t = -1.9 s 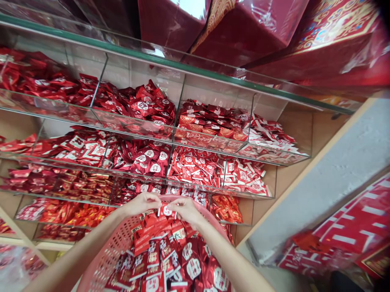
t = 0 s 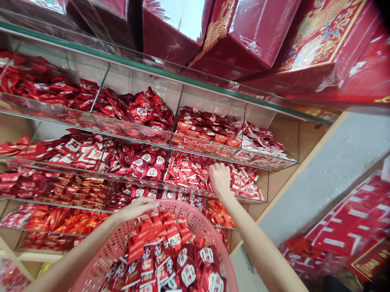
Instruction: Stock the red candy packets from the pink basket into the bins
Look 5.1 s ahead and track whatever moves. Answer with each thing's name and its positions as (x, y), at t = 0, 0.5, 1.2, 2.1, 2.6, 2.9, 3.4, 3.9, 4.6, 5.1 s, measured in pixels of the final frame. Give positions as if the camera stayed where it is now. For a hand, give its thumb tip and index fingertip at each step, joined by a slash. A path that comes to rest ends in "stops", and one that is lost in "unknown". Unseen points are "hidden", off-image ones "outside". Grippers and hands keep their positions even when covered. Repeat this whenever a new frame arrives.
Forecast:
pink plastic basket: (156, 259) (155, 265) (156, 264) (156, 264) (155, 263) (155, 264) (154, 264) (154, 265) (154, 267) (154, 274)
red and white candy packet: hidden (176, 206) (163, 208) (162, 216) (160, 222) (163, 206) (162, 204) (162, 205) (163, 207) (167, 244)
right hand: (212, 169)/(212, 171) (189, 219)/(180, 213) (173, 219)/(168, 214) (169, 235)/(163, 229) (158, 212)/(160, 216) (169, 200)/(171, 204) (167, 205)/(169, 209) (167, 206)/(169, 212) (169, 205)/(171, 210) (173, 238)/(176, 238)

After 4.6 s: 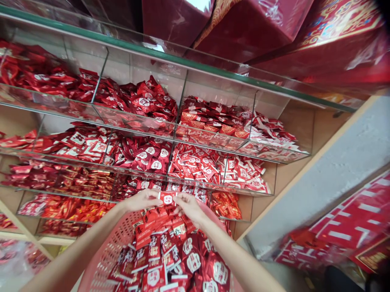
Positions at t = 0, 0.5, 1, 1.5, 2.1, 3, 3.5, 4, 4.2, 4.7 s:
pink plastic basket: (160, 254) (160, 261) (160, 257) (162, 249) (162, 245) (160, 250) (161, 247) (162, 244) stops
red and white candy packet: (168, 199) (172, 234) (151, 285) hidden hidden hidden hidden hidden hidden hidden
left hand: (163, 203)/(164, 206) (164, 194)/(163, 205) (164, 194)/(163, 206) (164, 193)/(163, 205) (163, 194)/(162, 205) (163, 198)/(161, 207) (163, 200)/(158, 207) (162, 201)/(157, 204) stops
right hand: (173, 197)/(175, 202) (179, 228)/(181, 228) (159, 278)/(163, 267) (194, 201)/(191, 205) (205, 171)/(203, 172) (180, 216)/(173, 211) (177, 213)/(170, 209) (177, 213)/(173, 211) (177, 216)/(173, 216) (182, 192)/(178, 189)

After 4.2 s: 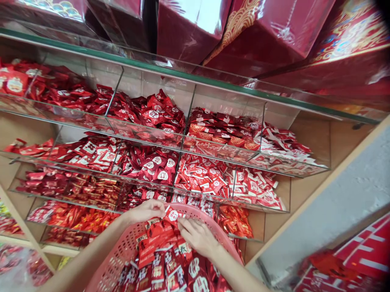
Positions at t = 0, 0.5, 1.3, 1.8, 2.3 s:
pink plastic basket: (167, 260) (168, 261) (166, 261) (163, 273) (162, 288)
red and white candy packet: (173, 216) (173, 219) (171, 209) (173, 210) (191, 276)
right hand: (183, 231)/(179, 231) (188, 205)/(185, 201) (177, 206)/(182, 210) (181, 209)/(184, 213) (201, 270)/(199, 268)

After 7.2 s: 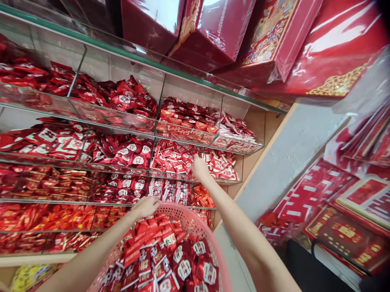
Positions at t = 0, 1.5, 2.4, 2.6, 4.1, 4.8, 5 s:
pink plastic basket: (160, 259) (149, 288) (150, 287) (151, 282) (156, 259) (153, 271) (152, 272)
red and white candy packet: hidden (160, 232) (168, 289) (168, 288) (162, 286) (165, 291) outside
red and white candy packet: hidden hidden hidden hidden hidden (169, 206) (166, 213)
left hand: (161, 201)/(158, 208) (160, 204)/(157, 210) (160, 205)/(155, 211) (158, 205)/(154, 211) (152, 203)/(148, 209) (157, 204)/(162, 204) (159, 204)/(162, 209)
right hand: (196, 165)/(193, 159) (172, 227)/(175, 211) (176, 279)/(166, 274) (174, 284)/(171, 276) (198, 167)/(198, 167) (177, 204)/(179, 207) (172, 210)/(176, 213)

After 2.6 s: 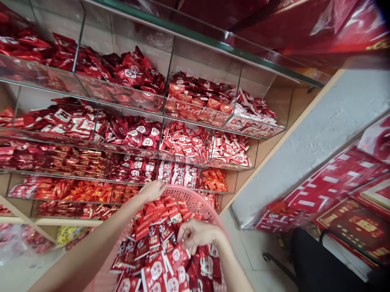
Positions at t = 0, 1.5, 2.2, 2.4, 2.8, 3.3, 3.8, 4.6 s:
pink plastic basket: (161, 248) (165, 231) (163, 240) (162, 241) (161, 242) (161, 248) (160, 255) (163, 251)
red and white candy packet: (177, 255) (172, 252) (174, 257) (173, 257) (173, 258) (175, 260) (176, 264) hidden
red and white candy packet: hidden hidden (178, 186) (175, 192) (172, 195) (175, 196) (177, 200) (163, 291)
left hand: (167, 185)/(163, 190) (161, 183)/(158, 188) (166, 184)/(170, 185) (168, 184)/(170, 189) (171, 187)/(168, 192) (172, 189)/(171, 193) (174, 192)/(172, 196) (171, 182)/(170, 193)
right hand: (182, 252)/(179, 245) (208, 150)/(207, 150) (185, 184)/(187, 187) (181, 190)/(184, 193) (179, 192)/(182, 195) (183, 194)/(185, 197) (184, 198)/(186, 200) (172, 281)/(174, 276)

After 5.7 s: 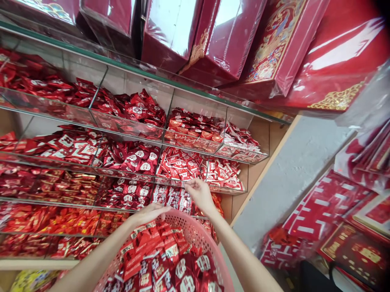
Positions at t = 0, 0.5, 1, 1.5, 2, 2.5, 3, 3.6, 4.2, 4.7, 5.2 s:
pink plastic basket: (163, 262) (160, 256) (161, 256) (159, 262) (155, 273) (156, 276) (154, 277) (155, 279) (151, 288) (152, 283) (154, 273)
red and white candy packet: hidden hidden hidden (197, 170) (180, 203) (172, 216) (172, 213) (173, 215) (177, 219) outside hidden
left hand: (169, 207)/(164, 221) (166, 205)/(160, 219) (166, 203)/(160, 218) (166, 205)/(160, 220) (167, 213)/(163, 220) (167, 220)/(163, 223) (166, 218)/(162, 220) (169, 218)/(163, 222) (167, 219)/(163, 223) (167, 216)/(162, 222) (165, 214)/(160, 221)
right hand: (186, 185)/(186, 186) (185, 171)/(186, 176) (187, 169)/(190, 171) (195, 165)/(197, 169) (189, 207)/(189, 210) (179, 218)/(180, 222) (177, 221)/(177, 229) (180, 223)/(180, 228) (184, 221)/(186, 225) outside outside

